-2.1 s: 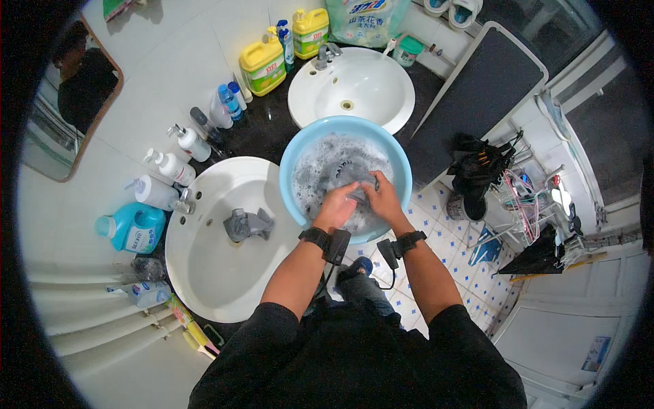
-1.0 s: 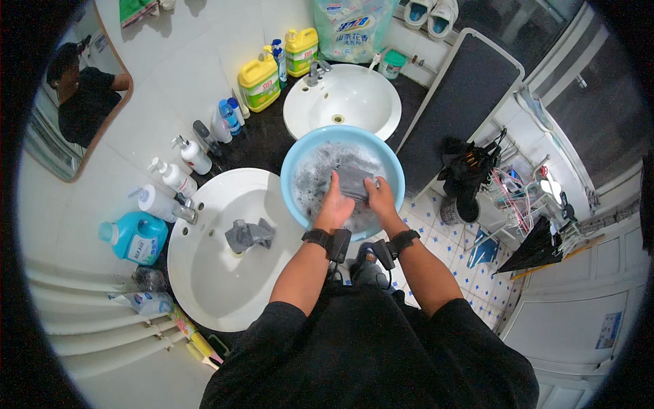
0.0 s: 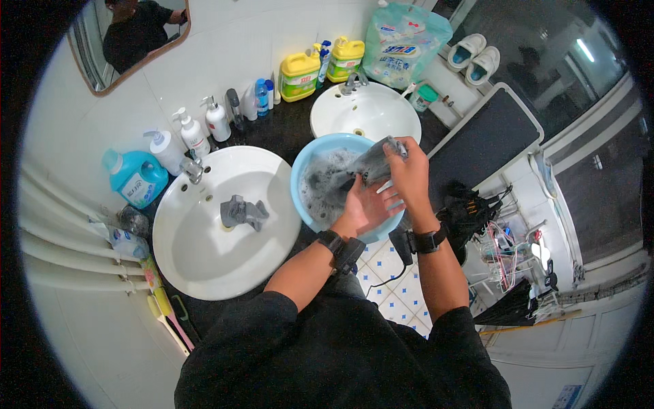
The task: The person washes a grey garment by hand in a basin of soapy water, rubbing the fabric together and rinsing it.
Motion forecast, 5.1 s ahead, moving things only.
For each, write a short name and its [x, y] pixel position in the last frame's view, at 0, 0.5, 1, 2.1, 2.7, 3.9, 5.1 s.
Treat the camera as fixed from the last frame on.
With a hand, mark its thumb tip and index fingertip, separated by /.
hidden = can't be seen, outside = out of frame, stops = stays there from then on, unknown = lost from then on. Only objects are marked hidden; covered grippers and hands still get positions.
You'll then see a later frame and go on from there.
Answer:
grey sock with VANS lettering: [370, 164] [387, 173] [378, 181] [346, 182] [357, 180] [364, 184] [365, 189]
left hand: [359, 173]/[394, 174] [370, 170]/[396, 165] [359, 169]/[377, 163] [343, 169]/[365, 170] [350, 170]/[370, 170] [343, 166]/[365, 161] [364, 178]/[378, 179]
right hand: [388, 148]/[393, 145] [415, 158]/[408, 156] [400, 179]/[396, 179] [350, 176]/[360, 171] [365, 171]/[374, 171] [388, 182]/[386, 184] [370, 178]/[374, 158]

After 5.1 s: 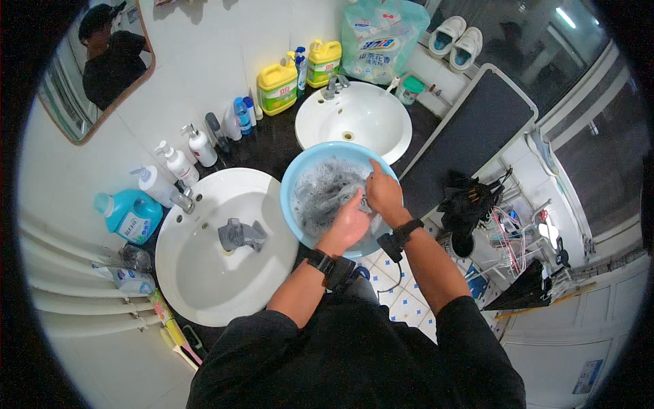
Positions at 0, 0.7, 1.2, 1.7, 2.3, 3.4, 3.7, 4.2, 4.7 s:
grey sock with VANS lettering: [358, 197] [363, 198] [359, 193] [362, 206] [330, 209] [338, 198] [343, 200] [344, 204] [339, 204]
left hand: [355, 187]/[369, 184] [358, 190]/[374, 189] [339, 184]/[359, 177] [332, 189]/[352, 182] [328, 201]/[336, 206] [319, 184]/[334, 174] [316, 184]/[331, 174] [327, 186]/[342, 179] [321, 190]/[339, 183]
right hand: [361, 186]/[363, 164] [372, 180]/[377, 158] [390, 187]/[389, 178] [395, 207]/[395, 201] [343, 222]/[340, 214] [350, 208]/[355, 209] [356, 207]/[363, 209] stops

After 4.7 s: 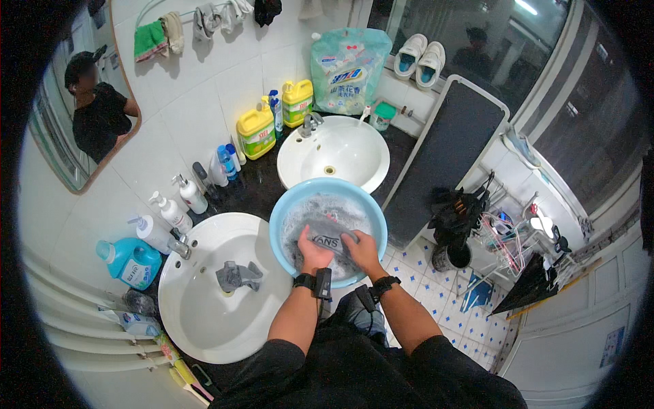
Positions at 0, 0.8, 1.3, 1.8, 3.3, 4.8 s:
left hand: [308, 226]/[324, 217] [307, 228]/[322, 219] [309, 229]/[322, 221] [309, 228]/[322, 221] [337, 229]/[343, 229] [322, 228]/[330, 223]

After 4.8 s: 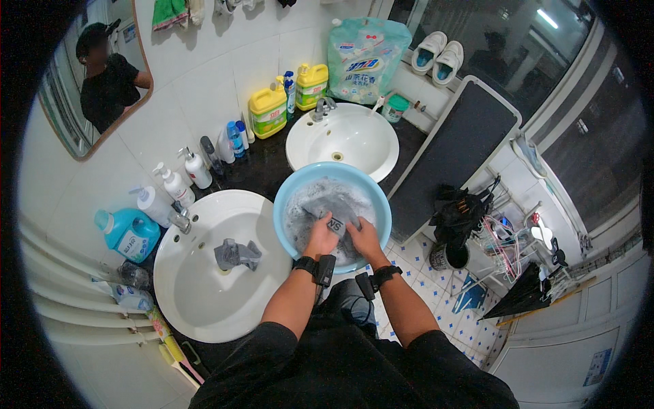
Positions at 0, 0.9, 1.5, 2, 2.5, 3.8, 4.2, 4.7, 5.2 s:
grey sock with VANS lettering: [336, 218] [339, 232] [336, 231] [334, 225] [340, 219] [345, 219] [326, 228] [334, 216] [340, 219]
left hand: [325, 212]/[333, 208] [336, 244]/[333, 234] [337, 244]/[331, 221] [317, 206]/[331, 203] [323, 207]/[334, 204] [336, 214]/[346, 215] stops
right hand: [348, 223]/[352, 222] [347, 224]/[348, 225] [344, 230]/[342, 225] [348, 221]/[349, 227] [360, 218]/[357, 221] [352, 210]/[357, 193] [336, 216]/[336, 196] [338, 212]/[342, 192] [344, 210]/[349, 193]

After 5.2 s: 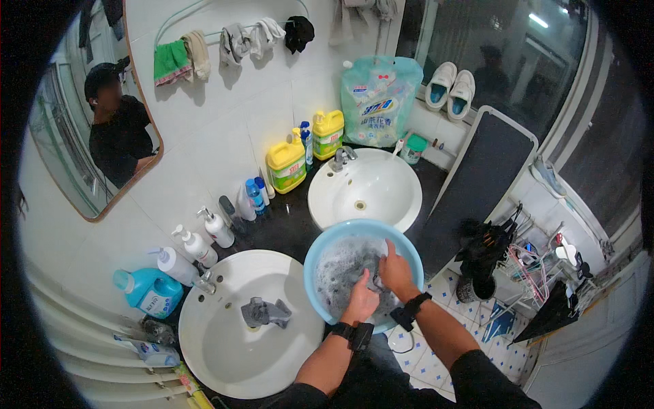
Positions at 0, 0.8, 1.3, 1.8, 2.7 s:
grey sock with VANS lettering: [372, 274] [374, 274] [368, 274] [353, 276] [370, 273]
right hand: [376, 266]/[379, 247] [381, 264]/[383, 244] [378, 269]/[377, 251] [369, 274]/[367, 255] [377, 267]/[375, 246]

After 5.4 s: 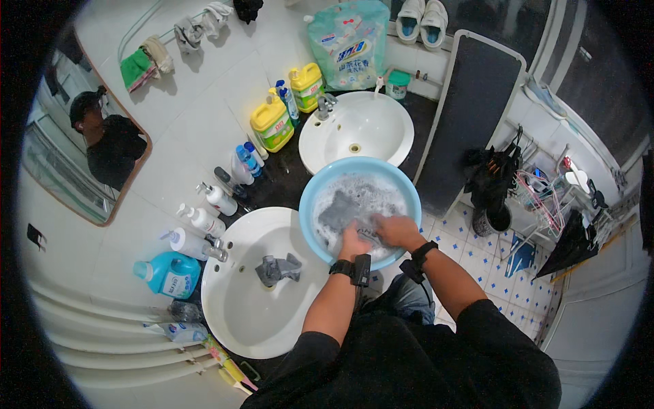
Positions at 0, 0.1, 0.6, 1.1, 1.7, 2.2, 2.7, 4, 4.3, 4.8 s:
grey sock with VANS lettering: [356, 223] [358, 216] [359, 211] [359, 208] [380, 215] [380, 215] [379, 214] [390, 214] [384, 214] [346, 220]
left hand: [353, 217]/[365, 215] [350, 212]/[361, 209] [329, 207]/[340, 198] [336, 204]/[347, 194] [373, 207]/[374, 200] [363, 202]/[364, 199] [365, 204]/[365, 196] [371, 200]/[376, 205] [384, 209]/[387, 208] [339, 214]/[348, 212]
right hand: [377, 234]/[378, 226] [379, 226]/[383, 220] [388, 217]/[389, 220] [379, 225]/[378, 216] [390, 204]/[394, 212] [397, 214]/[395, 210] [391, 208]/[393, 200] [397, 202]/[393, 194] [389, 209]/[386, 203] [367, 235]/[359, 215]

